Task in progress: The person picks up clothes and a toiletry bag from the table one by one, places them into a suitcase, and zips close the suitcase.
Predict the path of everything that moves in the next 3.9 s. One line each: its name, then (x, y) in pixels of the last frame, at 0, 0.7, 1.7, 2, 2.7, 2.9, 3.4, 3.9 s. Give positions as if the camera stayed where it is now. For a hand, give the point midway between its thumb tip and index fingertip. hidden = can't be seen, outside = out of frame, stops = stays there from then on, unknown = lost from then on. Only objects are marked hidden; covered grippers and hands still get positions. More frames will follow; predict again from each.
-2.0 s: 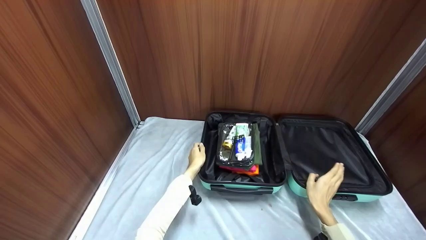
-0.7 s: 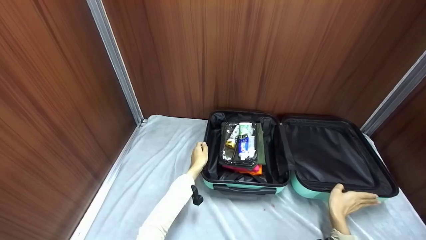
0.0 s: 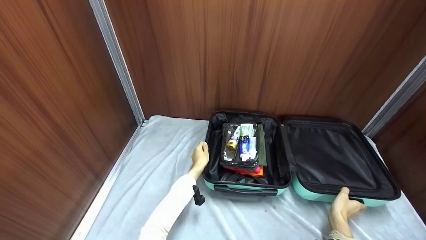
mint green hard-shell suitcase: (296, 157) (295, 156) (301, 143) (298, 140) (296, 138) (293, 137) (288, 135) hidden
right hand: (359, 196) (359, 190) (359, 163) (347, 160) (334, 161) (330, 160) (320, 159) unknown

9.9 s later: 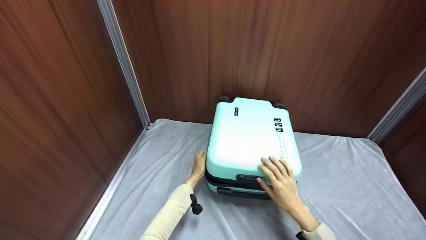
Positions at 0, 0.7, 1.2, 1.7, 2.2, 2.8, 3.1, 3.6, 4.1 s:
left hand: (211, 150) (211, 139) (216, 132) (226, 136) (235, 146) (239, 158) stops
right hand: (262, 170) (291, 162) (305, 156) (302, 156) (297, 159) (296, 159) (296, 162) (298, 168) (301, 172)

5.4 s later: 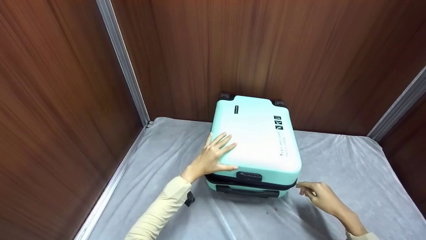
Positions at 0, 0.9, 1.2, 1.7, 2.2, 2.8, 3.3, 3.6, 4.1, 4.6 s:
right hand: (302, 185) (304, 194) (303, 193) (301, 195) (293, 199) (290, 195) (290, 192) (288, 192) (276, 192) (278, 195)

